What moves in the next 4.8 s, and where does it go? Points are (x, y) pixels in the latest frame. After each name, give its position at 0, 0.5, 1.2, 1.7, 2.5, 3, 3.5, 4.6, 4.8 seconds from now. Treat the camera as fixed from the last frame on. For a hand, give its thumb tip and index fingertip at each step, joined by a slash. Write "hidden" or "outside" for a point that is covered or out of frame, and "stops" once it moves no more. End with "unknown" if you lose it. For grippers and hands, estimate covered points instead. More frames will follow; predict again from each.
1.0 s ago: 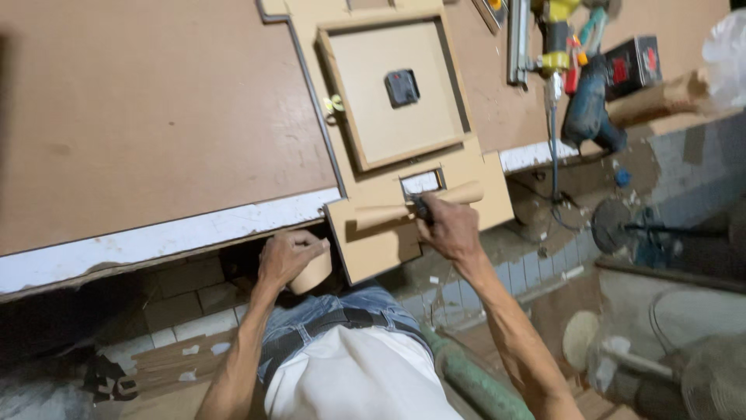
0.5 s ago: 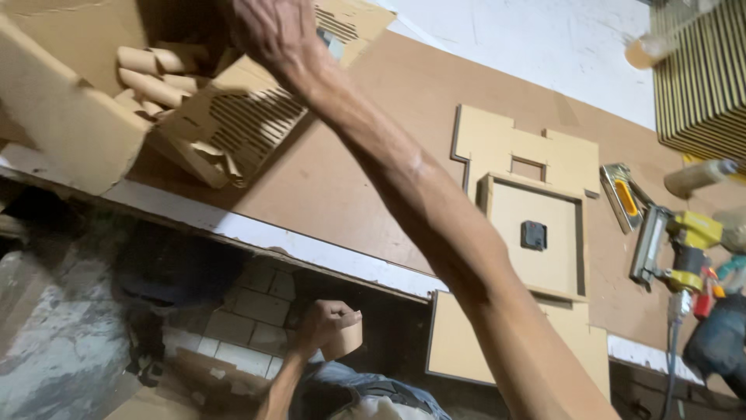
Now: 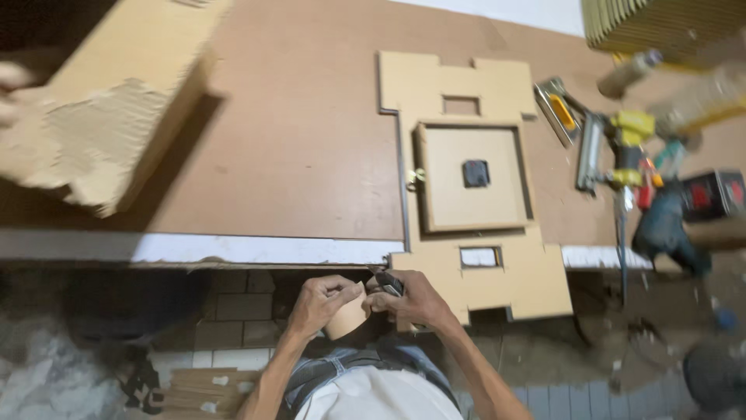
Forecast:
roll of tan edging tape: (346, 316) (376, 334) (360, 315) (358, 315) (365, 317) (357, 319) (337, 296) (335, 321) (359, 331)
black utility knife: (388, 282) (462, 311) (527, 289) (475, 314) (437, 353) (462, 238) (356, 246) (370, 283) (406, 312)
curled tan tape strip: hidden hidden hidden hidden (459, 294) (431, 236) (339, 236) hidden hidden
left hand: (360, 287)/(361, 290) (398, 322)/(392, 318) (386, 300)/(368, 300) (391, 298)/(377, 295) (394, 298)/(381, 296) (381, 293)/(373, 293) (357, 262)/(350, 265) (346, 291)/(349, 295) (376, 302)/(376, 308)
right hand: (369, 292)/(370, 287) (444, 316)/(445, 314) (504, 284)/(514, 287) (467, 308)/(474, 285) (436, 365)/(443, 321) (446, 241)/(447, 231) (354, 257)/(351, 219) (352, 299)/(354, 290) (381, 319)/(381, 316)

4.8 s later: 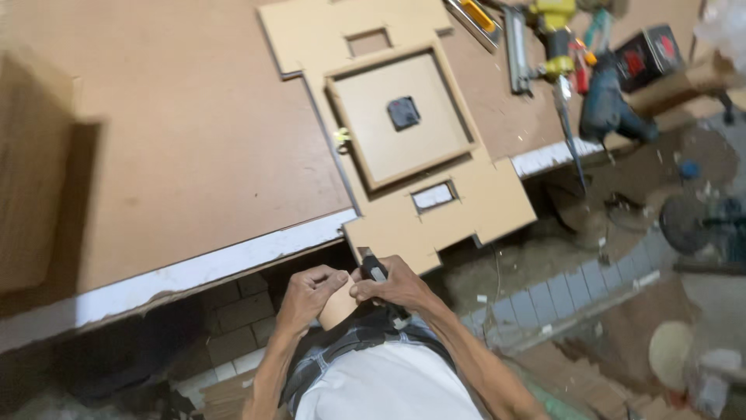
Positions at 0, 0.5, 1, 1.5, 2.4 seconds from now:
roll of tan edging tape: (338, 307) (345, 306) (339, 292) (339, 289) (345, 290)
black utility knife: (377, 273) (472, 238) (492, 206) (479, 219) (409, 298)
left hand: (345, 275)/(348, 279) (360, 285)/(357, 283) (361, 264)/(345, 270) (363, 262)/(351, 266) (367, 261)/(356, 264)
right hand: (354, 289)/(355, 285) (452, 239)/(448, 241) (473, 208)/(480, 213) (460, 227)/(473, 212) (407, 308)/(401, 262)

